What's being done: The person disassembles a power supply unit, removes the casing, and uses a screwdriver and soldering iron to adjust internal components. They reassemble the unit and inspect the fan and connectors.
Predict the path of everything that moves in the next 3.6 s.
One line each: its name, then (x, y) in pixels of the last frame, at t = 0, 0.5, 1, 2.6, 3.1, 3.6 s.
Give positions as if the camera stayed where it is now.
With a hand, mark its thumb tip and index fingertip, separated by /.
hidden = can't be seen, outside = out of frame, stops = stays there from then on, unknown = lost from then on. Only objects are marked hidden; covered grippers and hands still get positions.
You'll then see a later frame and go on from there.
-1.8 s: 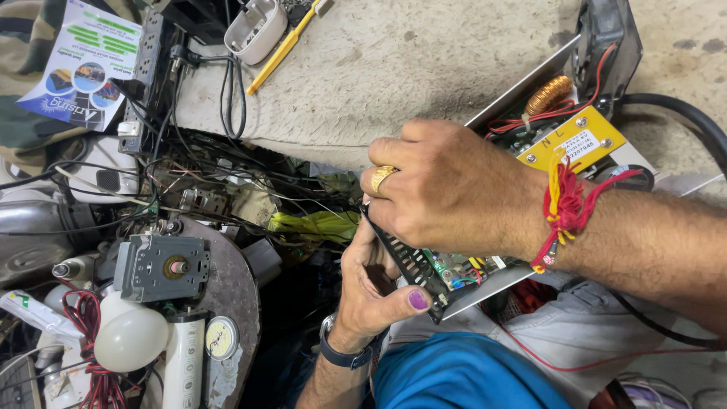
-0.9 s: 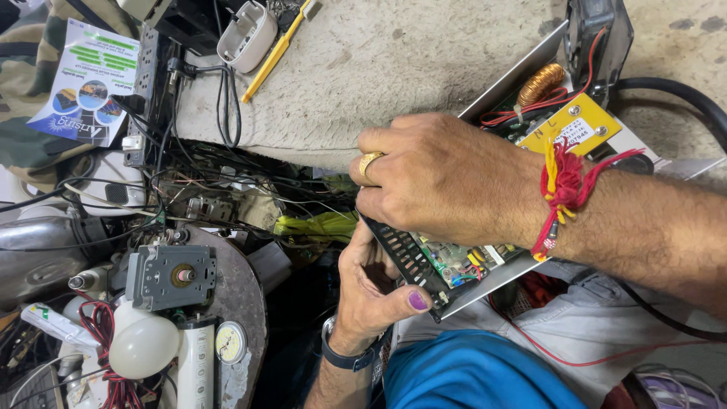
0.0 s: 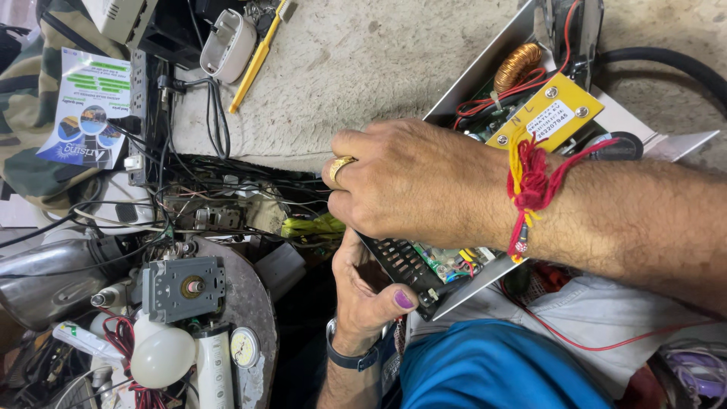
metal power supply unit: (500, 182) (504, 182) (483, 185) (563, 164) (552, 86) (491, 51)
Rudder cardboard shoe box: hidden hidden (321, 6) (321, 6) outside outside
left hand: (407, 293)/(391, 196) (412, 295)/(390, 197) (439, 288)/(379, 181) (513, 259)/(544, 252) (485, 209)/(500, 189) (399, 122)/(354, 53)
right hand: (377, 223)/(367, 206) (384, 216)/(370, 202) (461, 318)/(571, 253) unknown

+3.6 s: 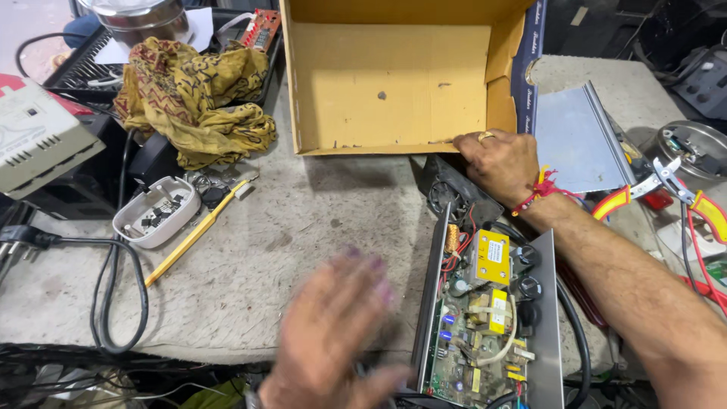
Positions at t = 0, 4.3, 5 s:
Rudder cardboard shoe box: (409, 77) (359, 105) (401, 84)
left hand: (395, 346)/(372, 292) (318, 28)/(306, 33) (310, 61)/(302, 50)
right hand: (474, 155)/(458, 144) (522, 82)/(535, 93) (493, 93)/(541, 21)

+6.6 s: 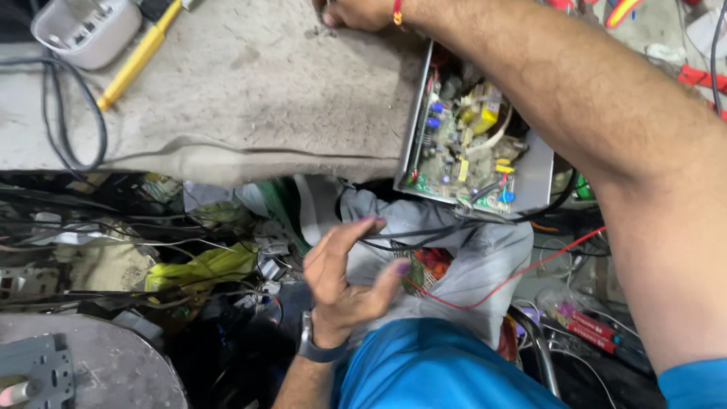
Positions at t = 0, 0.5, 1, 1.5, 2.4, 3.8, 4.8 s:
metal power supply unit: (475, 136) (475, 136) (475, 136) (476, 123) (497, 123) (583, 67) (606, 63)
small metal screw: hidden (353, 86) hidden hidden hidden (665, 147) outside
left hand: (402, 257)/(368, 219) (449, 241)/(441, 210) (414, 230)/(410, 227) (431, 211)/(404, 188) (463, 195)/(496, 169) (615, 181)/outside (646, 156)/outside
right hand: (333, 51)/(328, 35) (361, 84)/(352, 75) (345, 31)/(347, 30) (553, 37)/(536, 47) (548, 217)/(557, 178) (675, 144)/(717, 106) outside

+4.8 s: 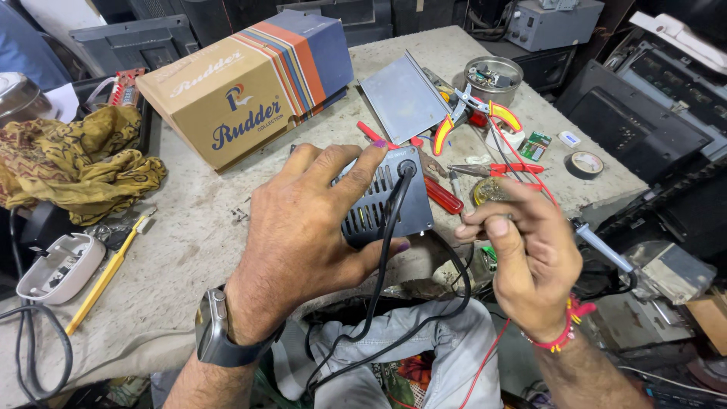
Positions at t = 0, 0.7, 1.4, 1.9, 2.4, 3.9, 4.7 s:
small metal screw: (482, 231) (426, 225) (427, 232) (427, 229) (430, 229) (426, 224) hidden
left hand: (399, 250)/(379, 148) (388, 251)/(372, 151) (387, 247)/(374, 147) (386, 249)/(376, 150) (390, 252)/(376, 153) (390, 249)/(378, 150) (401, 234)/(352, 169)
right hand: (496, 222)/(496, 192) (445, 226)/(428, 216) (455, 229)/(458, 222) (458, 241)/(441, 228) (448, 237)/(446, 227) (438, 227)/(464, 225) (345, 269)/(350, 255)

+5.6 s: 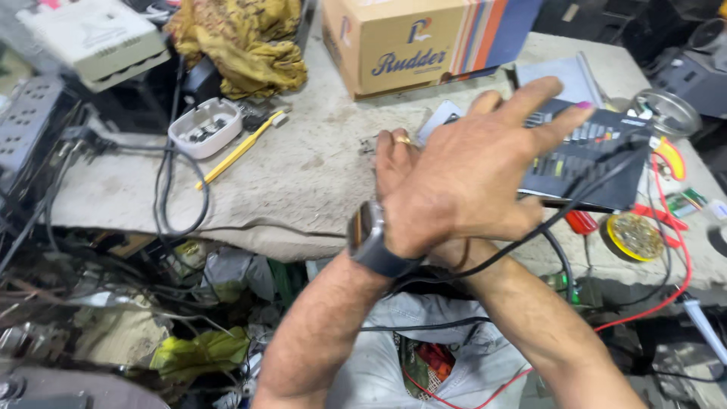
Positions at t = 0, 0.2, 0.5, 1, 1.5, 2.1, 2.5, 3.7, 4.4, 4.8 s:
metal power supply unit: (562, 157) (556, 164) (582, 171) (578, 171) (583, 180) (582, 183) (579, 182) (575, 178) (584, 168) (575, 177)
red-handled screwdriver: (577, 216) (577, 216) (577, 216) (577, 216) hidden hidden hidden hidden hidden (593, 227)
small metal screw: hidden hidden hidden hidden (669, 275) (541, 227) (527, 224) (525, 221) hidden hidden
left hand: (522, 205)/(579, 109) (508, 211)/(576, 109) (539, 230)/(589, 114) (555, 225)/(564, 98) (568, 233)/(561, 118) (570, 243)/(562, 127) (562, 241)/(557, 126) (553, 239)/(556, 124) (556, 220)/(554, 120) (564, 226)/(554, 119)
right hand: (387, 180)/(386, 142) (389, 176)/(393, 147) (387, 174)/(393, 155) (388, 200)/(386, 196) (657, 276)/(658, 272) (559, 241)/(562, 227) (568, 253)/(543, 219) (545, 239)/(549, 215) (515, 217)/(565, 221) (605, 202)/(637, 198)

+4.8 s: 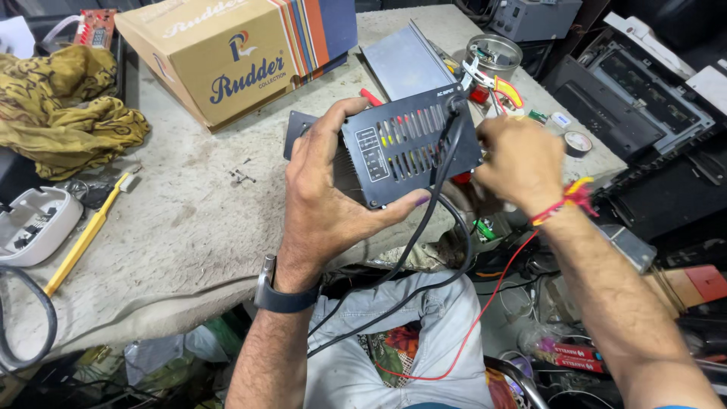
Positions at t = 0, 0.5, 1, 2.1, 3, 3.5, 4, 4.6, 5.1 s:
metal power supply unit: (403, 148) (404, 145) (399, 148) (378, 144) (374, 136) (392, 135) (395, 135) (398, 137) (400, 147)
red-handled screwdriver: (462, 176) (499, 111) (612, 122) (504, 122) (523, 136) (682, 86) (662, 119) (646, 95) (661, 130)
left hand: (418, 195)/(356, 101) (419, 194)/(358, 101) (413, 197)/(347, 99) (409, 195)/(330, 86) (405, 178)/(321, 68) (406, 178)/(343, 81) (408, 179)/(343, 80) (412, 181)/(350, 86) (413, 191)/(351, 94)
right hand: (463, 150)/(487, 136) (505, 111)/(513, 105) (594, 107)/(617, 92) (401, 173)/(403, 157) (409, 162)/(428, 148) (567, 108)/(602, 92) (550, 136)/(575, 110) (542, 110)/(554, 98) (543, 141)/(569, 130)

